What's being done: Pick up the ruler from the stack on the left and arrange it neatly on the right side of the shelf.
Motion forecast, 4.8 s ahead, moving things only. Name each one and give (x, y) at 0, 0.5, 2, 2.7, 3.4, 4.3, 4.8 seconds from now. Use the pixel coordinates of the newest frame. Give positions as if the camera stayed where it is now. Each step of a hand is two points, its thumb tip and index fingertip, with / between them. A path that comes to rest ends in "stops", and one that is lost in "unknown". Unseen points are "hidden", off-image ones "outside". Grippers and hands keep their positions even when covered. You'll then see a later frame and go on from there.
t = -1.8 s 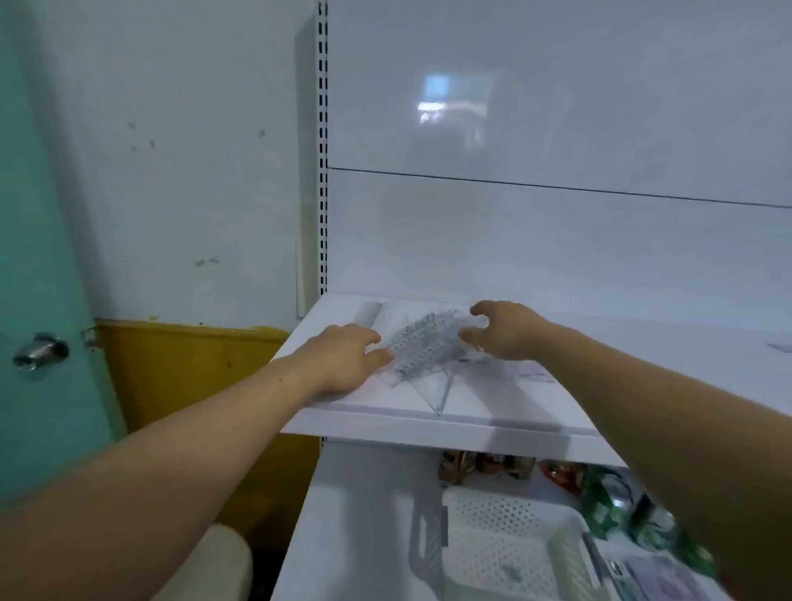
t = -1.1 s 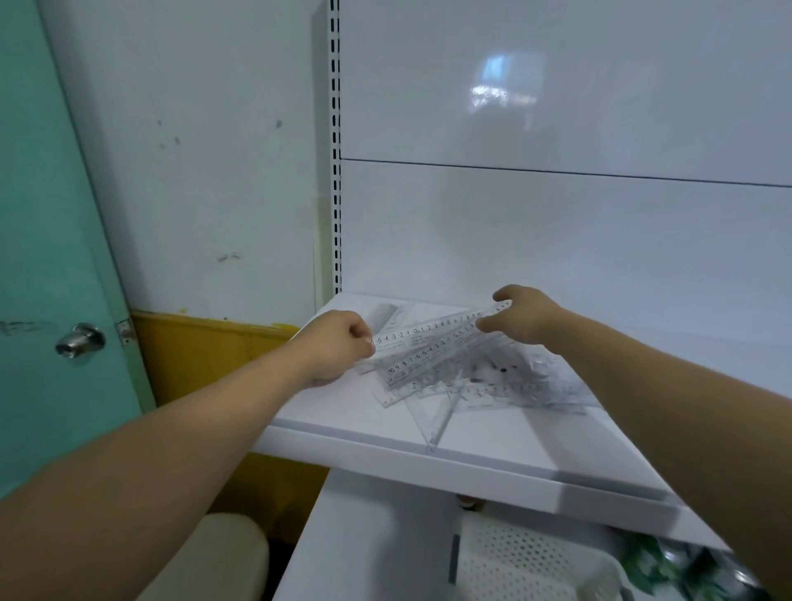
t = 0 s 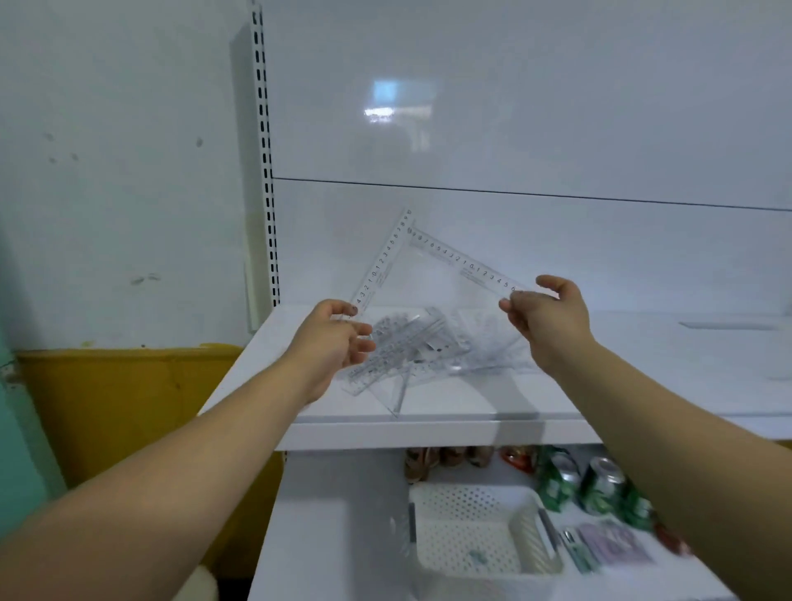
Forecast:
clear straight ruler: (380, 266) (648, 306) (700, 298) (730, 316) (733, 325) hidden hidden
clear straight ruler: (468, 266) (773, 310) (729, 321) (724, 328) hidden hidden hidden
left hand: (345, 340)/(355, 313) (591, 327)/(604, 323) (669, 302)/(671, 304) (710, 315)/(703, 311) (708, 324)/(678, 306) (498, 407)/(452, 381) (371, 350)/(348, 338)
right hand: (514, 298)/(533, 282) outside (773, 315)/(769, 315) (763, 324)/(741, 311) (758, 314)/(735, 299) (487, 333)/(459, 305) (403, 344)/(384, 331)

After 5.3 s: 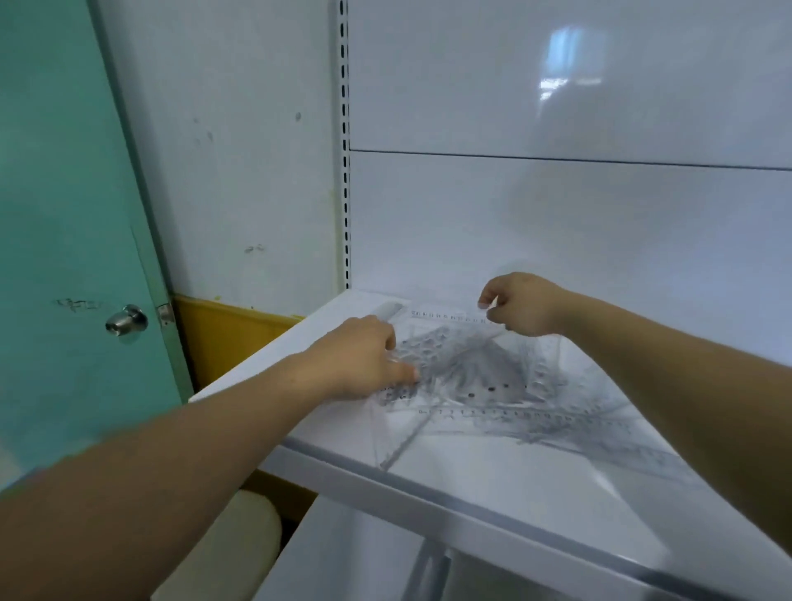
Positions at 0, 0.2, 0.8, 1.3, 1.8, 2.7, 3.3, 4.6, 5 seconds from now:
clear straight ruler: (427, 347) (431, 342) (422, 312) outside outside outside outside outside hidden
clear straight ruler: (458, 321) (477, 321) (553, 334) outside hidden outside outside hidden hidden
left hand: (419, 367)/(392, 347) (407, 353)/(395, 343) (382, 310)/(392, 301) (746, 406)/(718, 352) outside outside outside outside outside
right hand: (488, 309)/(480, 307) (510, 309)/(502, 304) (577, 348)/(592, 318) outside unknown

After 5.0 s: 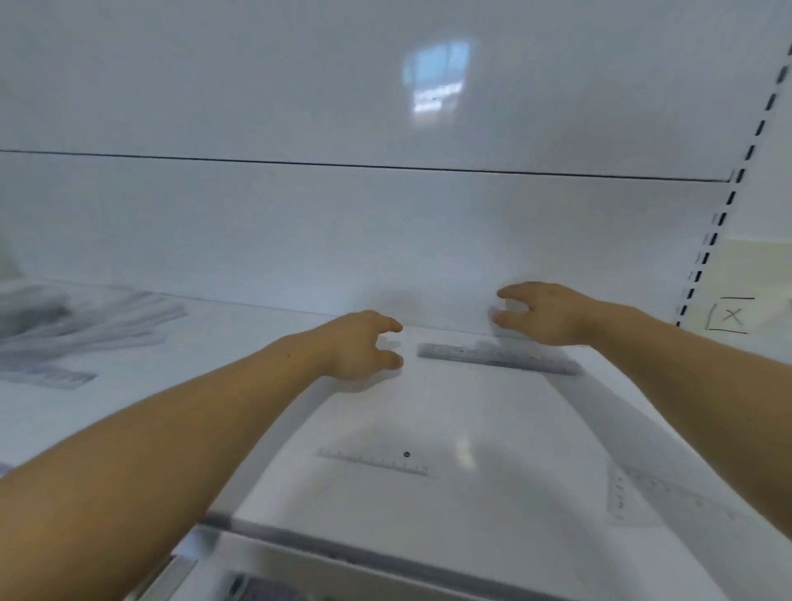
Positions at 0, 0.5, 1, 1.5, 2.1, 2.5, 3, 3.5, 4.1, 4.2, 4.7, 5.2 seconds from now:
clear straight ruler: hidden hidden hidden outside outside outside outside outside (36, 289) (65, 297) (294, 385) (384, 339)
clear straight ruler: hidden hidden hidden hidden hidden hidden (6, 306) (4, 284) (79, 300) (108, 313) (370, 447) (475, 386)
left hand: (404, 356)/(401, 322) (2, 386)/(27, 344) outside outside outside outside outside outside outside/(29, 274) (24, 300)/(59, 279) (247, 381)/(277, 347) (345, 337)/(359, 313)
right hand: (490, 312)/(496, 290) (108, 314)/(143, 288) outside outside/(7, 299) (9, 299)/(33, 289) (12, 301)/(46, 293) (5, 306)/(41, 303) outside/(35, 285) (74, 306)/(103, 282) (102, 322)/(133, 295) (385, 498)/(424, 434) (508, 403)/(519, 371)

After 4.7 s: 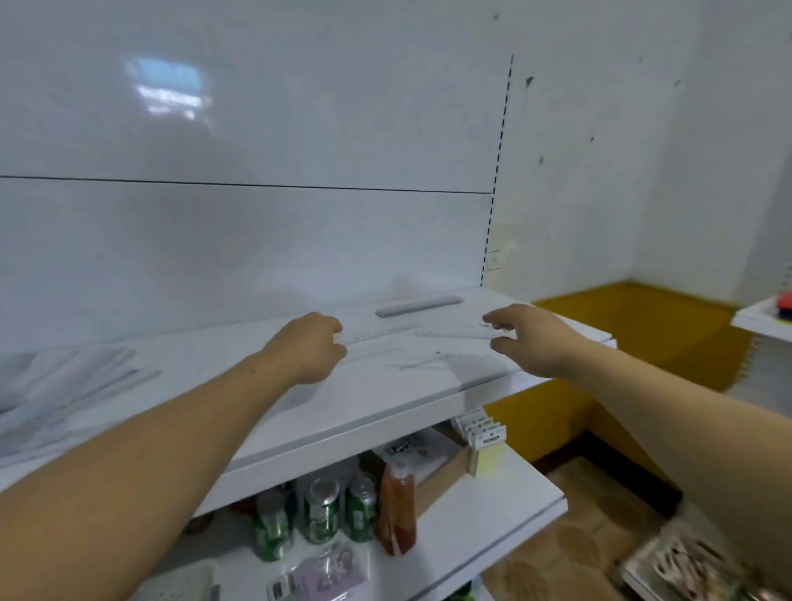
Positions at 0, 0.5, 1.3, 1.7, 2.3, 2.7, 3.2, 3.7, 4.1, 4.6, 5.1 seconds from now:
clear straight ruler: (375, 333) (377, 306) (357, 311) (363, 310) (380, 303) (416, 296) (427, 302) hidden hidden hidden hidden
clear straight ruler: (458, 331) (447, 310) (407, 305) (404, 306) hidden hidden hidden hidden hidden hidden hidden
left hand: (344, 342)/(336, 321) (354, 311)/(346, 295) (341, 323)/(323, 314) (347, 323)/(331, 313) (362, 314)/(349, 303) (398, 303)/(391, 291) (408, 307)/(402, 299) (400, 312)/(382, 299) (325, 350)/(291, 337) outside outside
right hand: (489, 335)/(481, 312) (473, 307)/(465, 294) (428, 300)/(416, 293) (424, 301)/(413, 293) (448, 322)/(432, 317) (458, 335)/(436, 319) (457, 336)/(435, 319) (441, 311)/(422, 302) (357, 291)/(340, 282) (53, 379)/(48, 356) outside

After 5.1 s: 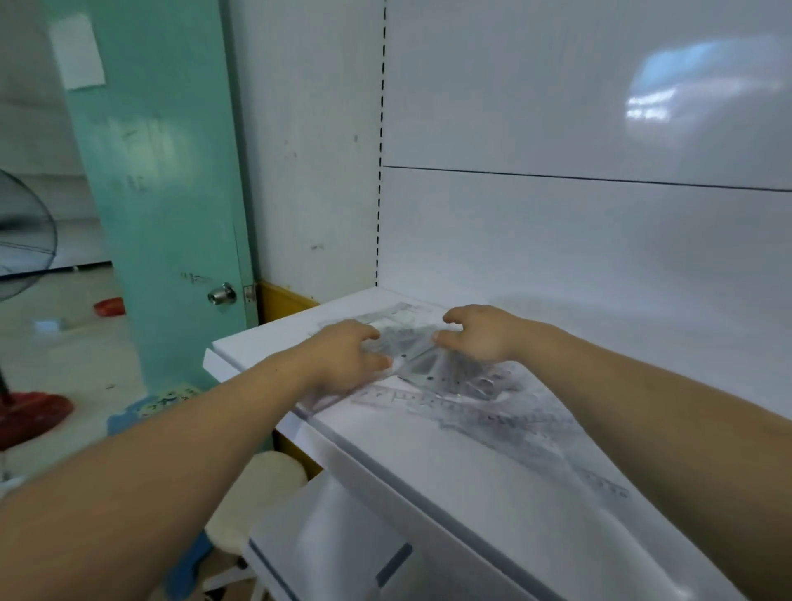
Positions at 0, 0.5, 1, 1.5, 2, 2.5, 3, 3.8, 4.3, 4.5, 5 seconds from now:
clear stencil ruler: hidden (433, 307) (496, 346) (547, 382) (556, 340) (592, 366) (757, 400) hidden outside outside outside
clear straight ruler: hidden hidden hidden (483, 414) (505, 357) (507, 366) (634, 400) outside outside outside outside
left hand: (395, 355)/(382, 330) (391, 343)/(396, 324) (441, 399)/(458, 370) (443, 390)/(469, 379) (433, 343)/(448, 343) (449, 353)/(483, 336) (583, 404)/(590, 369) outside outside outside outside
right hand: (431, 332)/(443, 315) (465, 307)/(468, 313) (500, 343)/(527, 338) (538, 403)/(565, 389) (567, 362)/(595, 347) (600, 400)/(632, 382) (786, 457)/outside unknown

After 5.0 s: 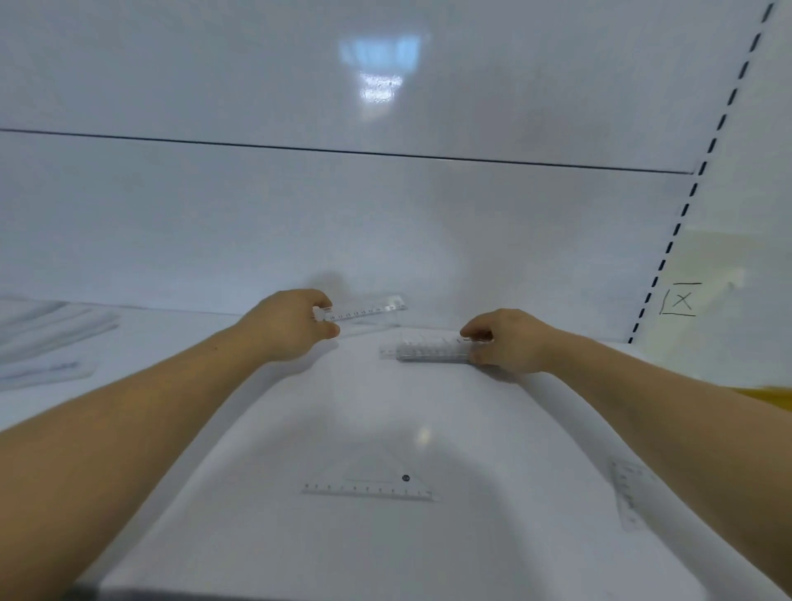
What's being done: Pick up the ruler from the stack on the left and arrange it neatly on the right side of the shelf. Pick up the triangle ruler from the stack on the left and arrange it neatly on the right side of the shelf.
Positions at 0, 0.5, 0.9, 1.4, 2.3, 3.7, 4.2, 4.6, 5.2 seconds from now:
clear straight ruler: (361, 310) (424, 318) (497, 345) (502, 351) hidden hidden hidden hidden hidden
left hand: (337, 323)/(329, 305) (402, 329)/(392, 308) (475, 352)/(465, 332) (473, 365)/(464, 340) (16, 426)/(25, 372) outside outside outside outside
right hand: (469, 349)/(461, 328) (472, 374)/(467, 348) (472, 443)/(461, 390) (471, 447)/(461, 388) (106, 339)/(144, 298) outside outside outside outside

